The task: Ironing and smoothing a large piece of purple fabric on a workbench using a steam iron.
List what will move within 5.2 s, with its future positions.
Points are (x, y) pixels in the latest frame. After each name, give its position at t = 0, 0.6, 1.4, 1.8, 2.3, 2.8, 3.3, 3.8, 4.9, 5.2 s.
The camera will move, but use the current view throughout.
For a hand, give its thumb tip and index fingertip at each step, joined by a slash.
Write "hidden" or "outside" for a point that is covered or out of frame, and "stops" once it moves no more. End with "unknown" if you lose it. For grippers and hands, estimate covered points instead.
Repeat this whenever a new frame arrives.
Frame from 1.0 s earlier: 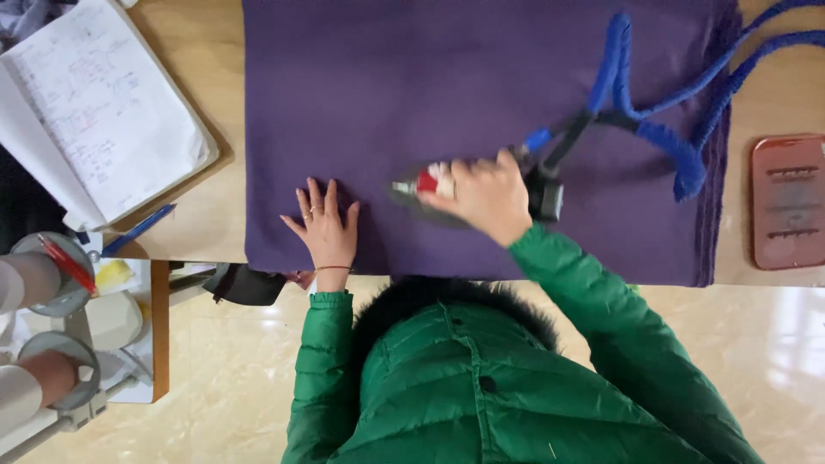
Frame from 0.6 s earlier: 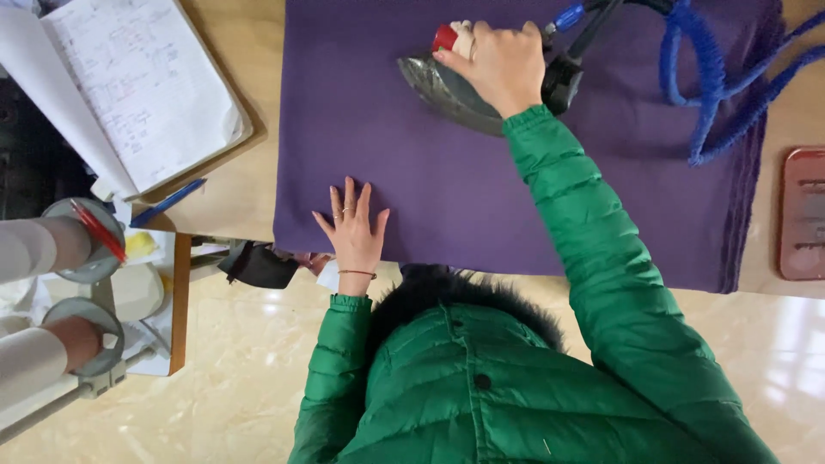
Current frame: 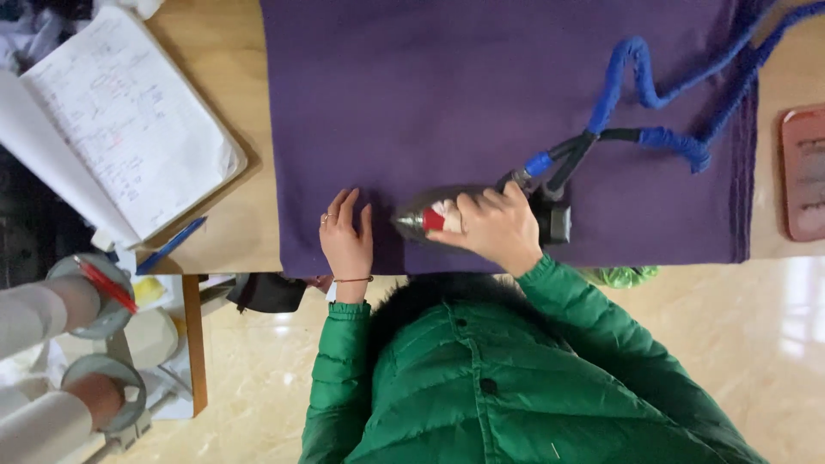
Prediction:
steam iron with blue hose: (480, 219) (478, 106) (551, 211) (585, 127) (584, 179) (586, 116) (587, 117) (586, 115) (612, 220) (700, 232)
left hand: (365, 207)/(358, 193) (379, 221)/(378, 225) (429, 199)/(394, 173) (446, 199)/(410, 174) (443, 196)/(406, 174) (447, 195)/(408, 172) (448, 198)/(410, 174) (446, 204)/(409, 179) (464, 204)/(436, 170) (484, 202)/(459, 166)
right hand: (422, 223)/(465, 208) (426, 95)/(472, 79) (502, 234)/(532, 213) (538, 110)/(574, 93) (532, 195)/(561, 166) (537, 108)/(581, 97) (537, 107)/(586, 97) (537, 106)/(586, 93) (580, 230)/(596, 222) (696, 222)/(698, 219)

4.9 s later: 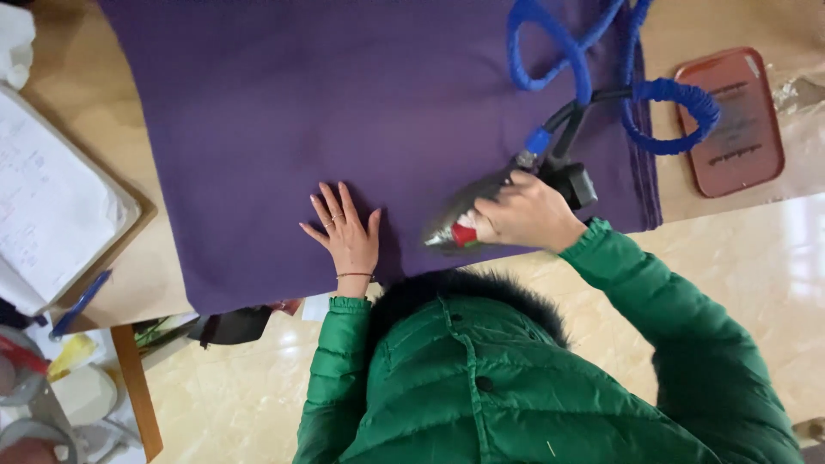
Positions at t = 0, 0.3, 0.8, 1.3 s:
steam iron with blue hose: (507, 211) (606, 207) (770, 157) (752, 148)
left hand: (379, 214)/(341, 186) (398, 209)/(364, 178) (403, 204)/(366, 178) (380, 208)/(340, 188)
right hand: (477, 226)/(493, 215) (600, 198)/(601, 195) (781, 140)/(785, 128) (769, 150)/(786, 126)

